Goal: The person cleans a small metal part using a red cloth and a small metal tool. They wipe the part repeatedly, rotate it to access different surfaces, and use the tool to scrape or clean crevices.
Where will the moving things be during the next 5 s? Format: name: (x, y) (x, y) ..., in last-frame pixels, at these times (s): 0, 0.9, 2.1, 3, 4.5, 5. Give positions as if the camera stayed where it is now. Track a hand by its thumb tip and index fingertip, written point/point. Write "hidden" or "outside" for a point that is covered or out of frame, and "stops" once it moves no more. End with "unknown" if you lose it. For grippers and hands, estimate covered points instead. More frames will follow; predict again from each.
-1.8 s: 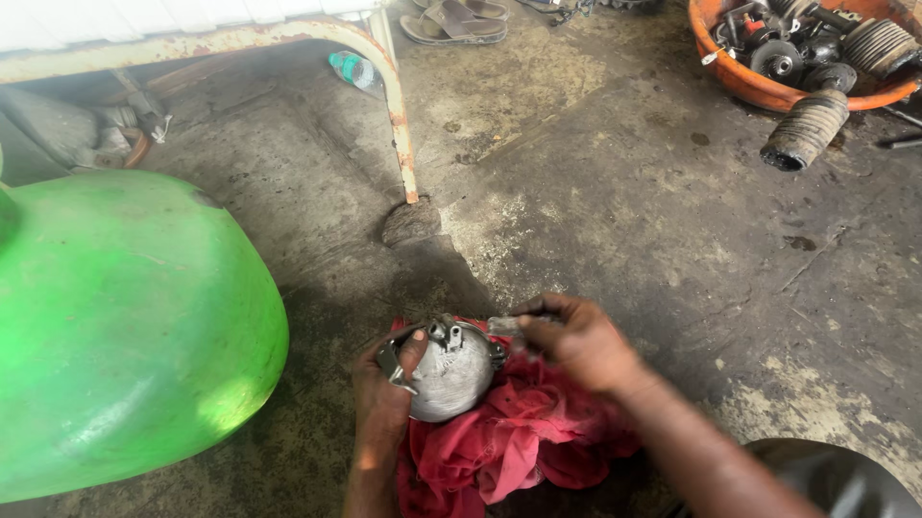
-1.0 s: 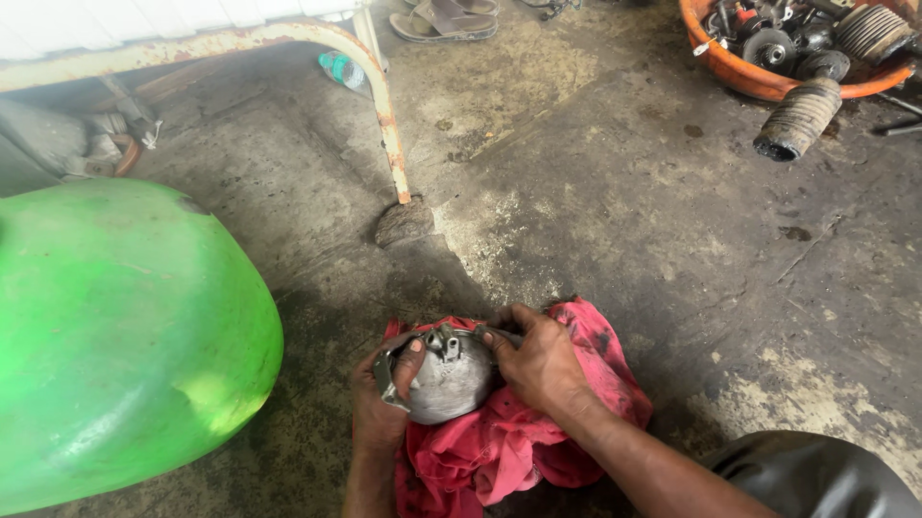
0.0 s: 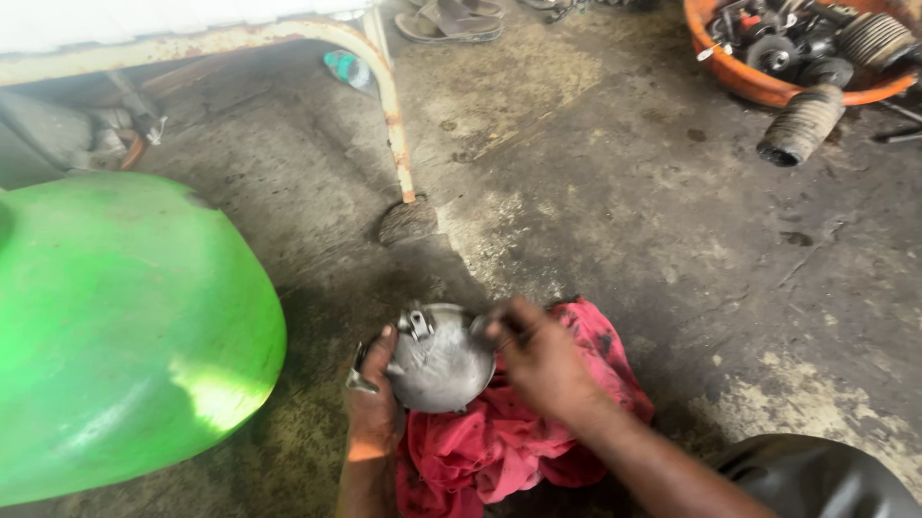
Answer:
red cloth: (507, 430) (504, 407) (505, 424) (508, 420) (464, 437) (490, 428)
small flat metal blade: (487, 327) (561, 289) (527, 331) (572, 282) hidden (527, 317)
left hand: (386, 332)/(403, 330) (408, 321)/(413, 314) (416, 327)/(421, 327) (389, 321)/(393, 319) (393, 323)/(401, 323) (436, 324)/(438, 328)
right hand: (489, 331)/(489, 326) (527, 297)/(518, 298) (492, 345)/(489, 337) (536, 291)/(532, 275) (462, 379)/(450, 365) (492, 335)/(487, 335)

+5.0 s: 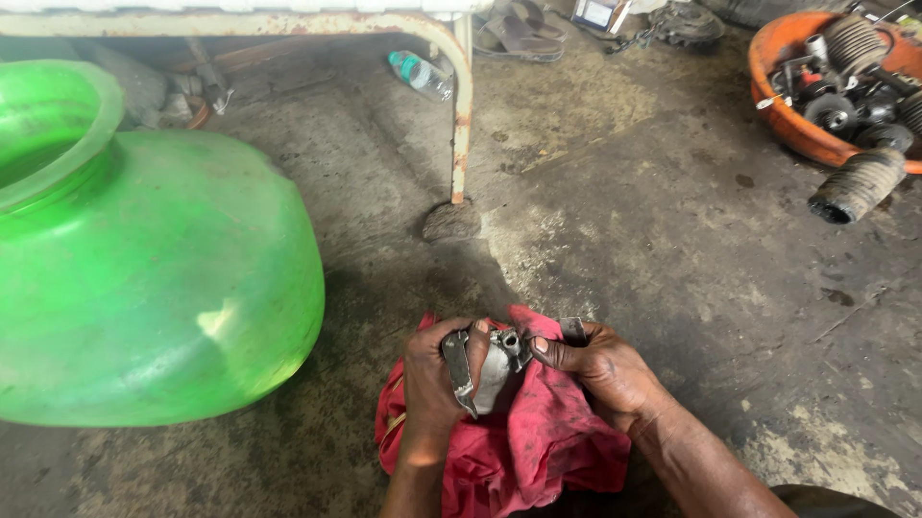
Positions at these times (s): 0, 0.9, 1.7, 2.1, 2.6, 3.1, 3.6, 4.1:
round silver metal cover with lever: (487, 368) (471, 362) (452, 341) (467, 348) (479, 343) (498, 331) (496, 325) (465, 327)
red cloth: (519, 435) (516, 433) (535, 424) (516, 432) (531, 435) (520, 432) (522, 441) (549, 434)
small flat metal blade: (573, 331) (519, 358) (563, 343) (522, 353) (513, 347) (536, 328) hidden hidden
left hand: (486, 324)/(484, 328) (443, 319)/(446, 321) (389, 310)/(398, 309) (439, 315)/(440, 317) (445, 309)/(446, 309) (481, 308)/(472, 290) (524, 325)/(499, 294) (424, 311)/(439, 302)
right hand: (537, 343)/(530, 343) (512, 364)/(516, 333) (568, 351)/(564, 326) (531, 357)/(514, 324) (514, 344)/(527, 307) (537, 339)/(555, 292) (518, 364)/(508, 339) (556, 399)/(526, 385)

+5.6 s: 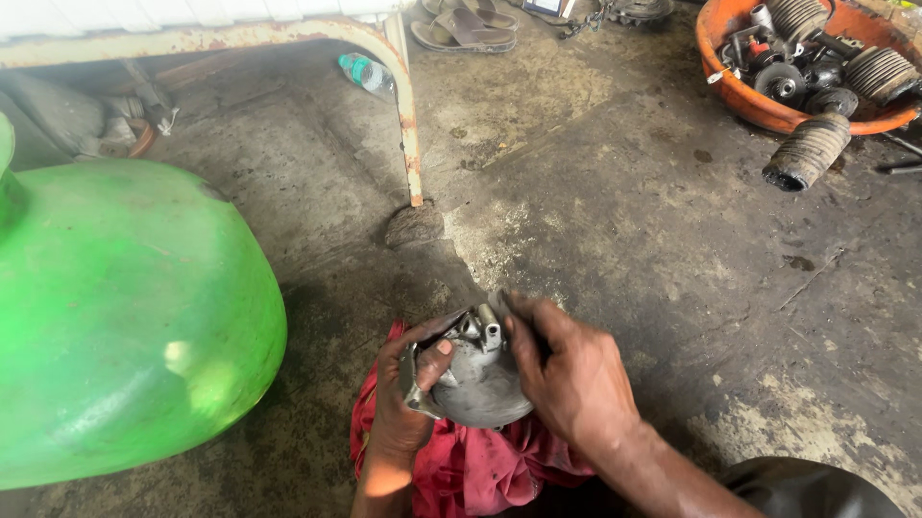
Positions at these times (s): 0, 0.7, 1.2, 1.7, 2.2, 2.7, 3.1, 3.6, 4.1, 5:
round silver metal cover with lever: (473, 374) (464, 366) (471, 375) (459, 373) (429, 356) (430, 362) (443, 374) (450, 368) (452, 371) (441, 374)
red cloth: (475, 458) (475, 458) (475, 458) (475, 458) (475, 458) (490, 436) (473, 451) (480, 452) (473, 456) (484, 449)
small flat metal blade: (516, 317) (495, 334) (500, 328) (506, 346) (505, 355) (504, 363) (503, 370) (500, 366) (498, 367) (514, 355)
left hand: (445, 346)/(457, 324) (413, 337)/(437, 321) (413, 335)/(421, 326) (429, 327)/(431, 344) (389, 318)/(393, 325) (362, 320)/(378, 324) (402, 324)/(410, 331) (427, 329)/(432, 348) (415, 322)/(424, 331) (409, 319)/(412, 337)
right hand: (510, 332)/(506, 308) (502, 347)/(500, 327) (513, 329)/(512, 306) (505, 345)/(505, 338) (528, 390)/(494, 368) (529, 355)/(526, 358) (481, 364)/(469, 352) (519, 365)/(514, 349) (479, 366)/(481, 328) (503, 348)/(492, 333)

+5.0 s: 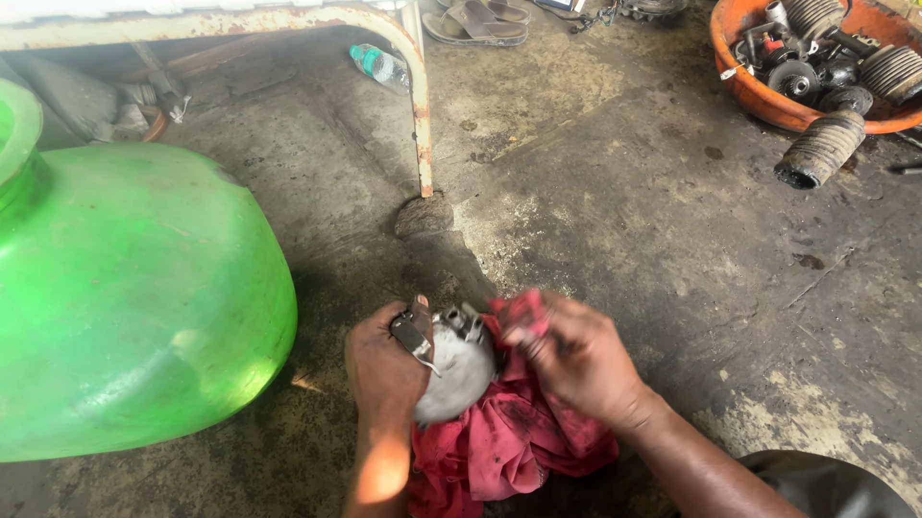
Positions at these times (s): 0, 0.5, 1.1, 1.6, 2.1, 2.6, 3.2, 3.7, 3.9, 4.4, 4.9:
round silver metal cover with lever: (451, 364) (481, 391) (463, 371) (445, 364) (467, 352) (472, 357) (473, 350) (470, 348) (470, 351) (472, 355) (468, 362)
red cloth: (504, 432) (508, 457) (491, 438) (480, 433) stops
small flat metal blade: (525, 346) (533, 340) (511, 359) (583, 299) (507, 319) (508, 327) (510, 337) hidden hidden hidden (506, 336)
left hand: (421, 308)/(423, 326) (459, 318)/(452, 326) (462, 316)/(454, 318) (453, 328)/(431, 312) (478, 371)/(466, 321) (483, 367)/(478, 336) (488, 364)/(476, 337) (487, 362)/(471, 338) (486, 363)/(474, 338) (484, 363)/(476, 334) (484, 375)/(469, 338)
right hand: (515, 339)/(504, 324) (501, 333)/(497, 327) (506, 366)/(492, 332) (574, 325)/(560, 263) (518, 326)/(504, 309) (523, 339)/(510, 321) (523, 341)/(512, 323) (519, 349)/(508, 329) (518, 343)/(511, 327) (511, 342)/(510, 322) (512, 339)/(515, 328)

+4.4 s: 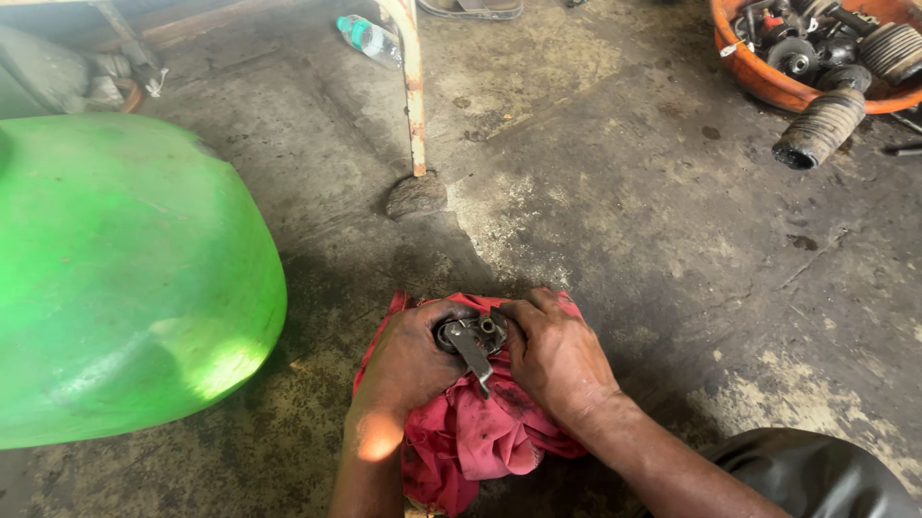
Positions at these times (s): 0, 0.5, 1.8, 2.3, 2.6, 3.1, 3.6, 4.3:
round silver metal cover with lever: (470, 340) (466, 347) (466, 330) (460, 330) (464, 332) (453, 340) (446, 340) (466, 316)
red cloth: (478, 420) (478, 420) (478, 420) (478, 420) (478, 420) (478, 420) (502, 410) (489, 420)
left hand: (482, 348)/(474, 319) (482, 360)/(467, 323) (484, 340)/(468, 310) (474, 344)/(463, 309) (477, 345)/(465, 309) (463, 341)/(457, 303) (411, 289)/(415, 292) (439, 301)/(446, 291)
right hand: (510, 327)/(508, 307) (510, 324)/(513, 312) (518, 325)/(510, 312) (512, 325)/(508, 315) (506, 325)/(510, 316) (513, 311)/(517, 304) (529, 322)/(525, 304) (488, 390)/(466, 373)

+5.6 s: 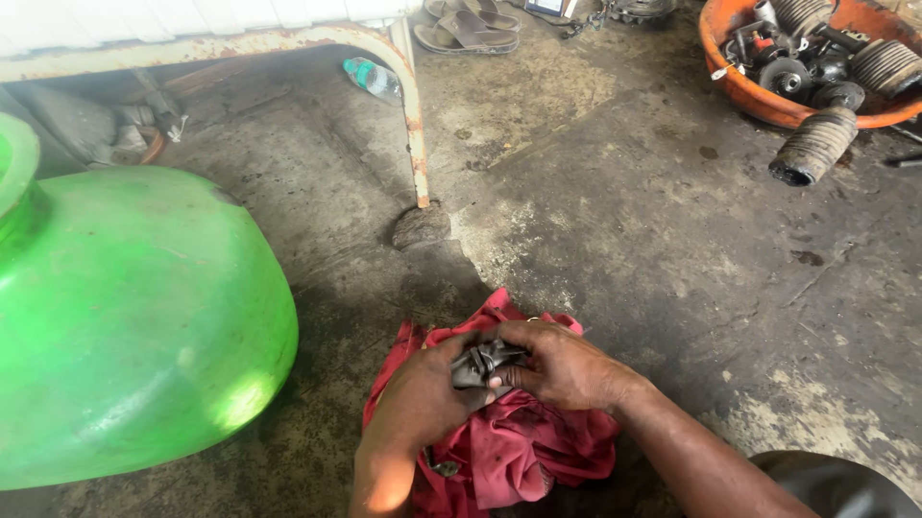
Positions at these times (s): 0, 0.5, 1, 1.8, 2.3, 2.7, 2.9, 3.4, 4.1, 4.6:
round silver metal cover with lever: (483, 370) (475, 357) (474, 354) (477, 354) (480, 360) (469, 355) (469, 359) (470, 361) (455, 349) (446, 365)
small flat metal blade: hidden (523, 333) (507, 324) (506, 327) (508, 327) (502, 326) hidden hidden hidden hidden
left hand: (502, 407)/(486, 338) (485, 384)/(478, 317) (484, 379)/(484, 314) (488, 383)/(487, 319) (491, 391)/(489, 324) (484, 376)/(476, 326) (486, 378)/(478, 328) (491, 372)/(483, 323) (479, 367)/(450, 328) (469, 374)/(464, 345)
right hand: (498, 383)/(477, 341) (533, 337)/(530, 332) (508, 335)/(506, 334) (502, 338)/(502, 347) (503, 339)/(508, 351) (511, 333)/(508, 320) (500, 343)/(487, 315) (500, 336)/(490, 319) (549, 324)/(558, 295) (471, 361)/(463, 345)

